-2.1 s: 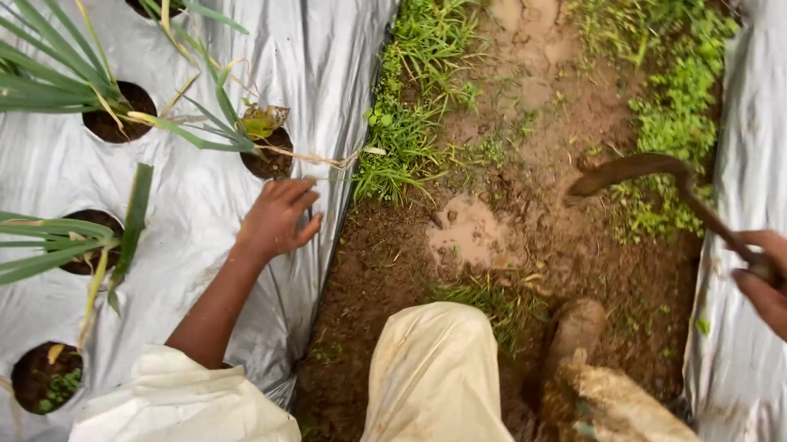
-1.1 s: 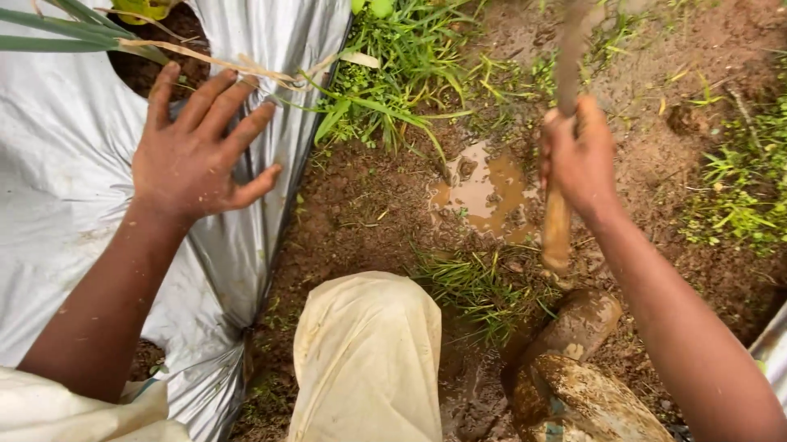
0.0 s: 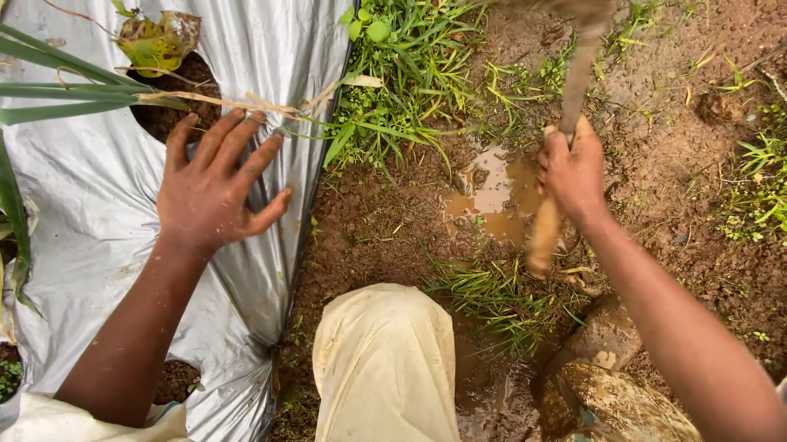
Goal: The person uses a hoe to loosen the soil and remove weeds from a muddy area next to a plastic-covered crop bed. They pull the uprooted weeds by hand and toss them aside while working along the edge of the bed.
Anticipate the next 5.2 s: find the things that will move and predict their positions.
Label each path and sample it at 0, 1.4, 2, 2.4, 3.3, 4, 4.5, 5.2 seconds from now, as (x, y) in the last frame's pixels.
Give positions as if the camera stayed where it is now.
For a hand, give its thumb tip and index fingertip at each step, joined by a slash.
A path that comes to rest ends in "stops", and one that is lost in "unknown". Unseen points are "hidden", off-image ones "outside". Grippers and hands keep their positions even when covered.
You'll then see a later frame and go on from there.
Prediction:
curved hand hoe with wooden handle: (573, 98) (558, 118) (534, 125) (524, 156) (583, 237) (618, 268) (634, 243) (603, 280)
small muddy grass clump: hidden hidden hidden (421, 170) (467, 224) (508, 251) (503, 243) hidden
left hand: (292, 188)/(278, 135) (293, 191)/(280, 139) (293, 189)/(279, 138) (292, 196)/(277, 138) (283, 205)/(277, 156) (531, 269)/(500, 230) (529, 275)/(510, 267) (544, 294)/(526, 251)
right hand: (546, 135)/(542, 135) (534, 158)/(529, 152) (510, 166)/(507, 154) (534, 191)/(528, 191) (600, 269)/(610, 279) (646, 296)/(635, 290) (637, 285)/(630, 276) (611, 308)/(609, 310)

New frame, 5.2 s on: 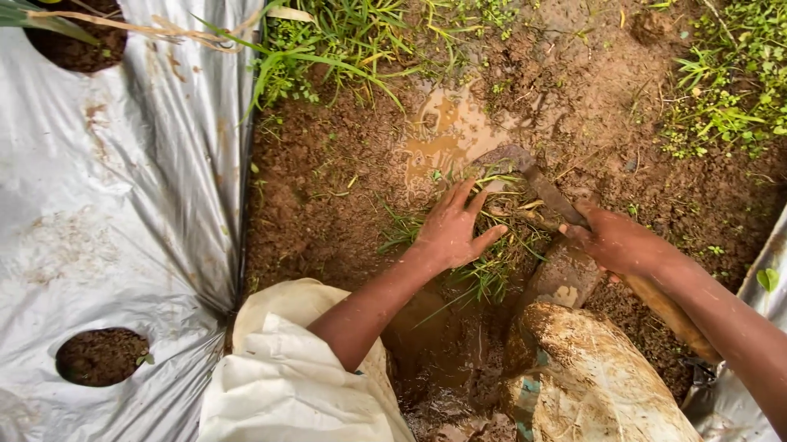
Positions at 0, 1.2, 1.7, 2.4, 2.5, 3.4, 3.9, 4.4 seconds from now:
curved hand hoe with wooden handle: (559, 206) (602, 128) (556, 95) (501, 64) (493, 39) (446, 72) (445, 80) (448, 62)
left hand: (502, 226)/(484, 190) (340, 82)/(321, 55) (306, 98)/(322, 94) (330, 87)/(330, 92) (329, 83)/(329, 94) (329, 86)/(332, 97) (332, 84)/(334, 102) (340, 102)/(342, 111)
right hand: (568, 231)/(568, 236) (606, 175)/(602, 169) (559, 141)/(556, 129) (513, 104)/(502, 92) (514, 85)/(503, 74) (460, 103)/(455, 102) (461, 109)/(458, 107) (462, 95)/(457, 93)

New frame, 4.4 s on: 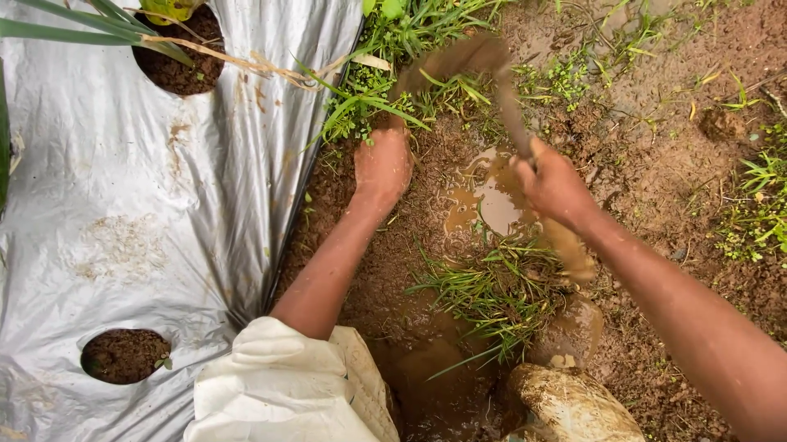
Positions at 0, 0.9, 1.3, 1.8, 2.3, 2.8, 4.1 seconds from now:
curved hand hoe with wooden handle: (516, 129) (559, 194) (578, 211) (557, 124) (546, 166) (543, 134) (547, 143)
left hand: (400, 144)/(400, 152) (473, 197)/(453, 163) (499, 250)/(484, 215) (504, 251)/(490, 231) (436, 172)/(440, 151) (399, 138)/(407, 110) (423, 147)/(426, 149)
right hand: (525, 163)/(518, 159) (570, 222)/(573, 199) (595, 237)/(592, 222) (555, 163)/(552, 165) (566, 204)/(561, 196) (544, 171)/(543, 161) (547, 177)/(541, 175)

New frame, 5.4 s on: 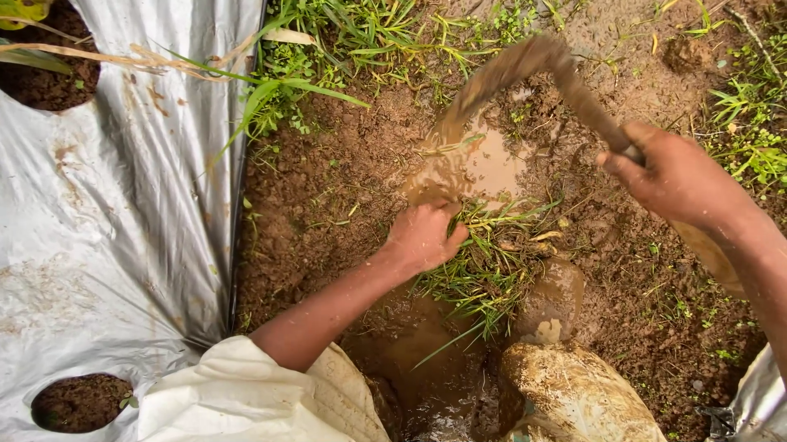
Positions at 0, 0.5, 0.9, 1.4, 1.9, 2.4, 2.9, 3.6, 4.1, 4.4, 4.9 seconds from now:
curved hand hoe with wooden handle: (599, 123) (613, 121) (597, 120) (590, 123) (582, 126) (530, 153) (533, 155) (539, 155) (548, 193) (574, 209) (582, 194)
long-bladed weed tuft: (273, 95) (273, 95) (273, 95) (273, 95) (273, 95) (273, 95) (273, 95) (273, 95) (273, 95) (273, 95) (256, 104)
left hand: (459, 222)/(457, 210) (428, 162)/(440, 127) (411, 140)/(420, 124) (413, 144)/(422, 125) (402, 152)/(413, 134) (365, 171)/(378, 159) (378, 178)/(395, 150) (394, 175)/(400, 168) (435, 207)/(445, 202) (481, 241)/(474, 206) (493, 261)/(475, 214)
right hand: (610, 170)/(607, 174) (608, 163)/(620, 168) (591, 160)/(597, 167) (579, 165)/(582, 172) (572, 159)/(574, 165) (539, 185)/(539, 189) (546, 194)/(544, 192) (546, 189)/(543, 191) (569, 204)/(577, 243) (597, 228)/(606, 260) (610, 232)/(612, 230)

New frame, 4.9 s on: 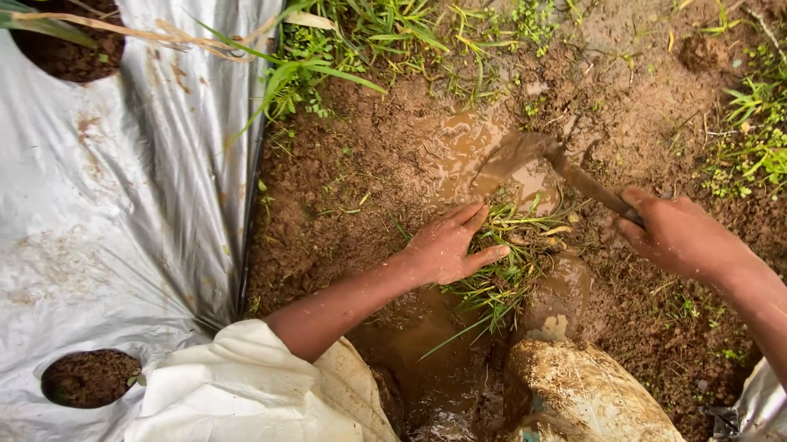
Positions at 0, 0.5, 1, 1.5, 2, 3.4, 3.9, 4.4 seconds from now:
curved hand hoe with wooden handle: (593, 188) (612, 105) (528, 74) (450, 92) (439, 106) (443, 81) (428, 115) (498, 43)
long-bladed weed tuft: (274, 84) (256, 93) (237, 104) (231, 118) (303, 53) (272, 71) (280, 83) (328, 127)
left hand: (502, 251)/(485, 206) (428, 182)/(437, 151) (298, 117)/(290, 42) (291, 90)/(303, 83) (285, 89)/(300, 82) (297, 116)/(292, 94) (304, 128)/(303, 108) (344, 144)/(347, 140)
right hand: (621, 226)/(623, 224) (601, 150)/(605, 144) (521, 122)/(517, 117) (441, 137)/(439, 133) (447, 148)/(442, 135) (437, 131)/(434, 129) (437, 149)/(431, 144) (483, 98)/(481, 99)

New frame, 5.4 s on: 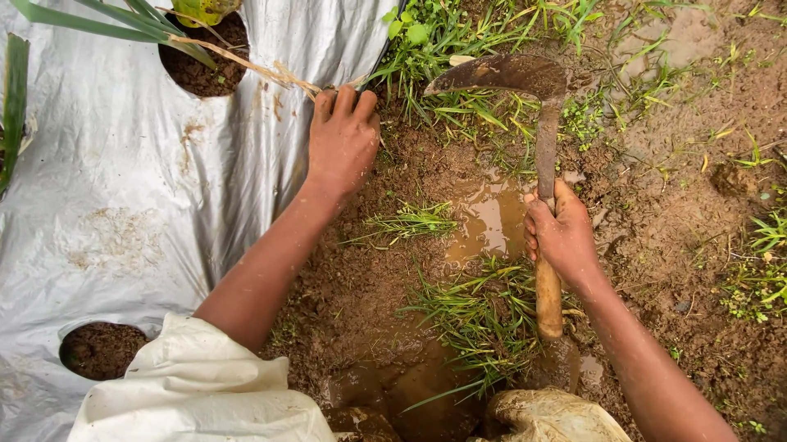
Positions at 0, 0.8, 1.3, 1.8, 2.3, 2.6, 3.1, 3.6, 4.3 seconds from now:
curved hand hoe with wooden handle: (546, 160) (554, 162) (553, 164) (541, 169) (539, 174) (539, 176) (523, 202) (560, 245) (511, 216)
long-bladed weed tuft: (412, 222) (412, 222) (412, 222) (412, 222) (412, 222) (412, 222) (436, 242) (457, 265) hidden
left hand: (364, 123)/(365, 127) (376, 145)/(375, 137) (399, 201)/(410, 196) (390, 194)/(402, 180) (370, 157)/(374, 155) (393, 195)/(401, 193) (439, 250)/(439, 225) (463, 312)/(469, 266) (474, 314)/(475, 277)
right hand: (530, 200)/(528, 199) (535, 203)/(535, 203) (537, 206)/(535, 201) (533, 212)/(527, 203) (531, 218)/(526, 204) (535, 219)/(529, 206) (545, 241)/(545, 215) (589, 283)/(585, 259) (530, 250)/(525, 235)

